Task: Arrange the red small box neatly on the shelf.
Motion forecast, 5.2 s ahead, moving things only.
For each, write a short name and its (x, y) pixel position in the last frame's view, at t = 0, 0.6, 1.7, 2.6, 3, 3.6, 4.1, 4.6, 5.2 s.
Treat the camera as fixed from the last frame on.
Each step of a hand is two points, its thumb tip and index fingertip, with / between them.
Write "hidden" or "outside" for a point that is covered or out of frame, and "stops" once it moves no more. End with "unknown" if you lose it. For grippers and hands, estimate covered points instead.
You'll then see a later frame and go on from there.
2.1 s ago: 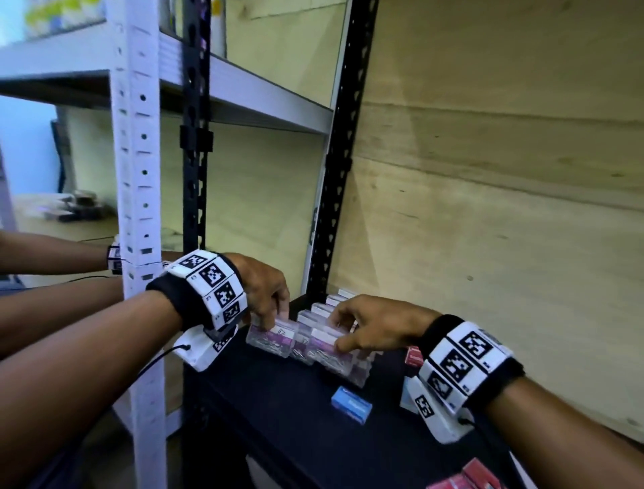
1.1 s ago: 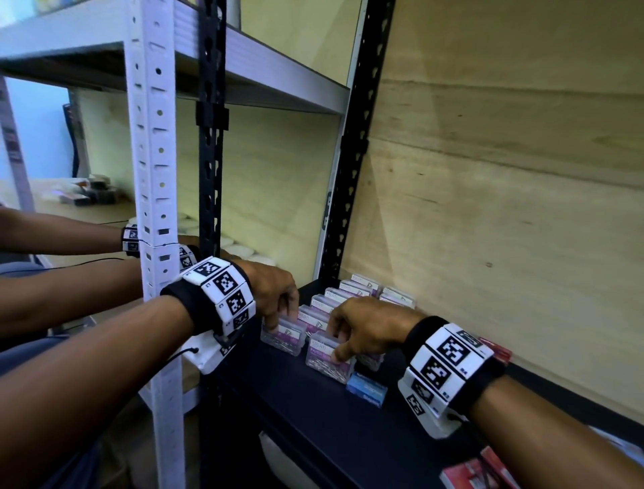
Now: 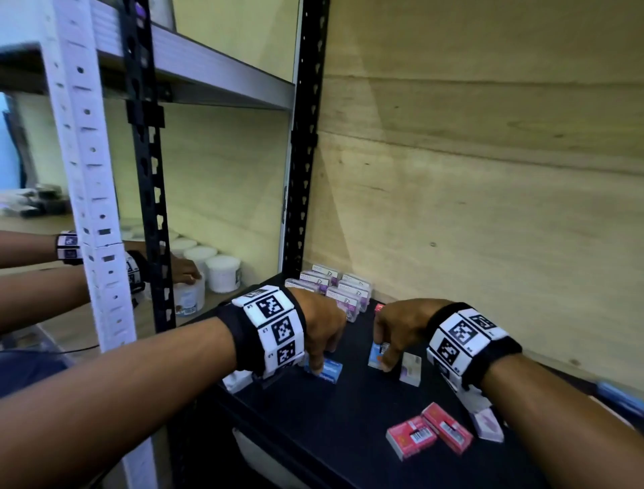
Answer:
small blue staple box: (326, 369) (339, 374) outside outside outside hidden hidden hidden hidden
small blue staple box: (378, 356) (406, 336) outside outside outside outside outside hidden hidden
small red staple box: hidden hidden (609, 485) (609, 485) (609, 485) (620, 486) (593, 417) (432, 327) (389, 335)
small red staple box: hidden hidden outside outside outside outside outside (513, 347) (436, 335)
left hand: (324, 369)/(335, 345) (333, 376)/(339, 355) outside outside (595, 420)/(567, 397) outside/(589, 461) (592, 420)/(554, 407) (437, 314)/(418, 318) (385, 319)/(381, 325)
right hand: (384, 369)/(381, 344) (410, 346)/(396, 334) outside outside outside outside outside (532, 367)/(519, 343) (451, 340)/(441, 322)

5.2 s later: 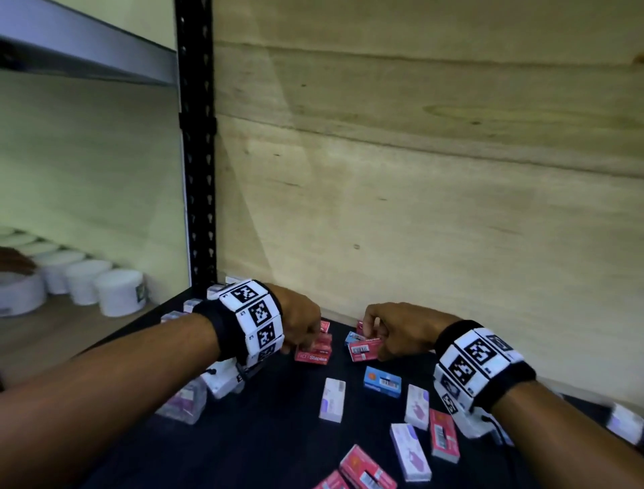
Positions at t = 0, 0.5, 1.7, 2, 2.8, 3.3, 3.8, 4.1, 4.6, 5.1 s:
small red staple box: (364, 349) (367, 352) (358, 360) stops
small red staple box: (361, 328) (361, 328) (361, 328) (361, 328) (384, 338) (451, 362) (458, 366) stops
small blue staple box: (354, 338) (354, 338) (354, 338) (354, 338) (354, 338) (367, 345) (385, 320) (391, 325) (480, 372) (561, 415)
small blue staple box: (382, 381) (382, 381) (382, 381) (382, 381) (382, 381) (382, 381) (382, 381) (382, 381) (382, 381) (397, 387)
left hand: (306, 340)/(302, 346) (300, 344)/(313, 339) (302, 344)/(316, 340) (304, 330)/(314, 331) (338, 326)/(342, 325) (357, 345)/(368, 331) (383, 317)/(375, 324) (393, 314)/(383, 327) (393, 370)/(402, 357) (383, 396)/(387, 372)
right hand: (379, 355)/(368, 334) (358, 373)/(355, 342) (372, 368)/(373, 358) (365, 358)/(372, 354) (400, 339)/(399, 329) (471, 371)/(468, 361) (419, 347)/(415, 326) (401, 335)/(397, 322) (493, 374)/(493, 360) (555, 404)/(550, 396)

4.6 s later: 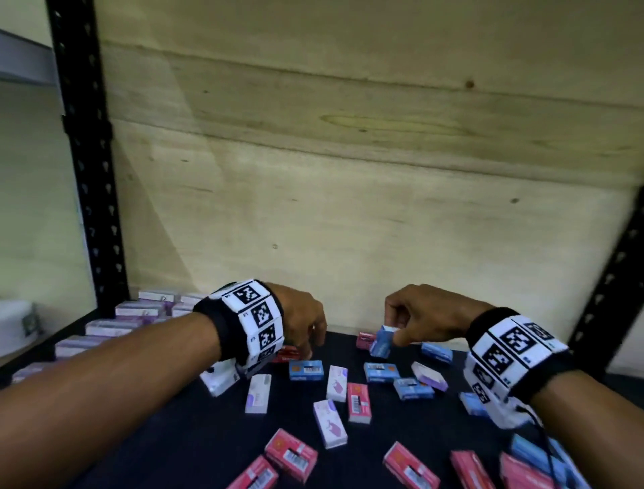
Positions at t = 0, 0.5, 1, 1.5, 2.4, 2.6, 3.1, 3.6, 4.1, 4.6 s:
small blue staple box: (382, 342) (442, 364) (472, 362) (549, 392) (592, 411) (592, 411) (609, 417) hidden hidden hidden
small blue staple box: (306, 370) (319, 370) (364, 343) (438, 362) (494, 379) (495, 379) (504, 383) hidden hidden hidden
left hand: (312, 354)/(321, 342) (306, 381)/(310, 358) (360, 333)/(386, 330) (434, 350)/(454, 353) (490, 369)/(502, 366) (492, 373)/(502, 365) (473, 378)/(473, 366) (395, 384)/(396, 372) (279, 334)/(280, 326) (233, 329)/(243, 328)
right hand: (393, 341)/(392, 329) (438, 356)/(435, 351) (467, 351)/(450, 350) (555, 389)/(535, 378) (603, 407)/(583, 401) (600, 411)/(581, 399) (560, 408)/(546, 391) (499, 430)/(486, 408) (375, 364)/(374, 354) (313, 347)/(310, 334)

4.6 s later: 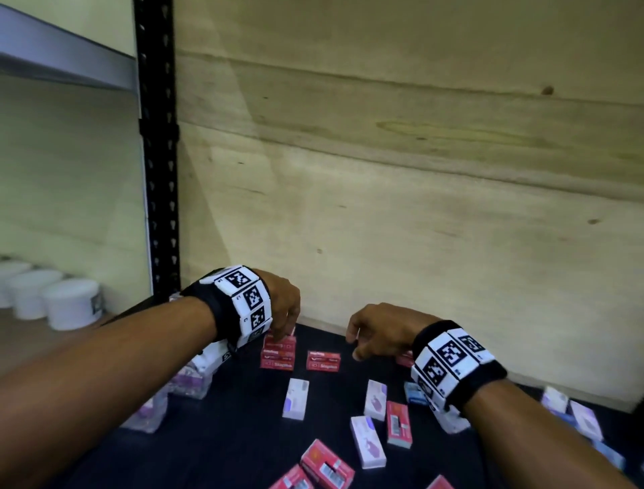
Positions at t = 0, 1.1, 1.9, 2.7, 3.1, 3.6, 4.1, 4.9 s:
small red staple box: (278, 361) (278, 361) (278, 361) (278, 359) (300, 352) (313, 349) stops
small red staple box: (323, 361) (356, 338) stops
small red staple box: (404, 359) (404, 359) (404, 359) (418, 357) (388, 359) (361, 354) stops
small red staple box: (280, 344) (305, 324) (319, 335) stops
left hand: (275, 330)/(283, 329) (305, 315)/(318, 317) (317, 332)/(333, 326) (275, 355)/(284, 342) (289, 343)/(297, 339) (304, 342)/(310, 335) (310, 322)/(313, 322) (295, 325)/(299, 315)
right hand: (353, 358)/(349, 344) (374, 334)/(371, 335) (377, 343)/(377, 341) (434, 350)/(428, 339) (402, 353)/(398, 349) (375, 349)/(372, 346) (380, 339)/(382, 335) (391, 345)/(389, 344)

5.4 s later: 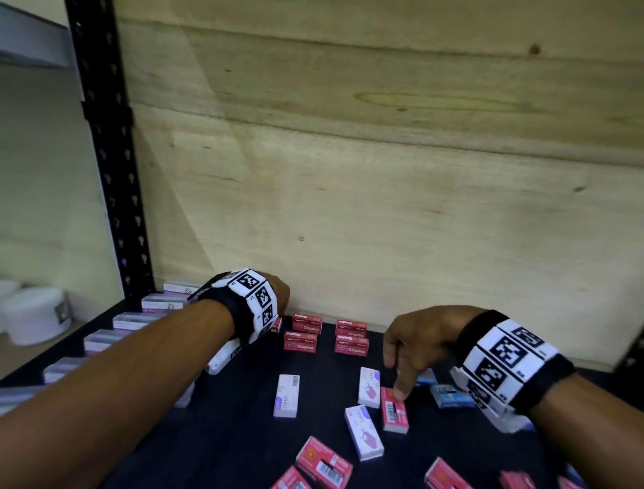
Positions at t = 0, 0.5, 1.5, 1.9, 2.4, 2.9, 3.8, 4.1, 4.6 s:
small red staple box: (274, 324) (272, 325) (295, 344) (294, 356) (297, 357) (299, 356) hidden hidden hidden
small red staple box: (393, 409) (390, 408) (354, 337) (355, 342) (362, 349) (345, 354) stops
small white and purple box: (287, 395) (287, 395) (287, 395) (287, 395) (287, 395) (287, 395) (288, 397) (289, 396) (315, 378)
small white and purple box: (369, 387) (369, 387) (369, 387) (369, 387) (369, 387) (369, 387) (370, 387) (375, 388) (418, 377)
right hand: (398, 401)/(391, 370) (399, 441)/(399, 409) (355, 343)/(373, 352) (352, 351)/(363, 350) (364, 352)/(367, 340) (340, 363)/(347, 350) (391, 396)/(354, 379) (387, 407)/(371, 385) (422, 401)/(421, 369)

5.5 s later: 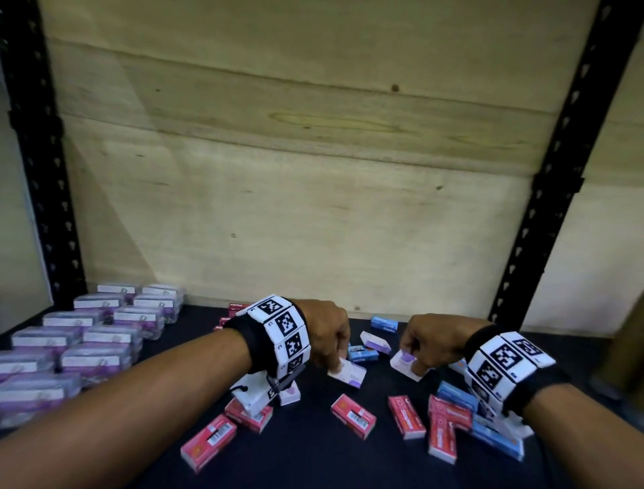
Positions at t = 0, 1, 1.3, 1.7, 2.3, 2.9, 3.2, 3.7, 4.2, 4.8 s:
small white and purple box: (348, 373) (490, 360) (502, 369) (500, 371) stops
small white and purple box: (406, 365) (534, 367) (547, 373) (533, 375) stops
small white and purple box: (290, 394) (290, 394) (290, 394) (290, 394) (290, 394) (290, 394) (291, 386) (320, 361) (423, 307) (469, 332)
small white and purple box: (375, 343) (375, 343) (375, 343) (375, 343) (375, 343) (375, 343) (373, 342) (389, 325) (478, 314) (498, 338)
left hand: (339, 367)/(340, 358) (481, 360)/(470, 344) (490, 366)/(481, 349) (485, 373)/(478, 355) (424, 342)/(419, 326) (292, 359)/(283, 348) (297, 402)/(274, 375) (318, 378)/(311, 355) (427, 317)/(416, 296) (469, 335)/(449, 314)
right hand: (416, 370)/(420, 363) (552, 369)/(544, 365) (561, 377)/(545, 370) (550, 384)/(534, 375) (511, 360)/(504, 351) (389, 344)/(376, 327) (388, 350)/(374, 342) (402, 335)/(391, 327) (486, 325)/(481, 318) (508, 351)/(501, 342)

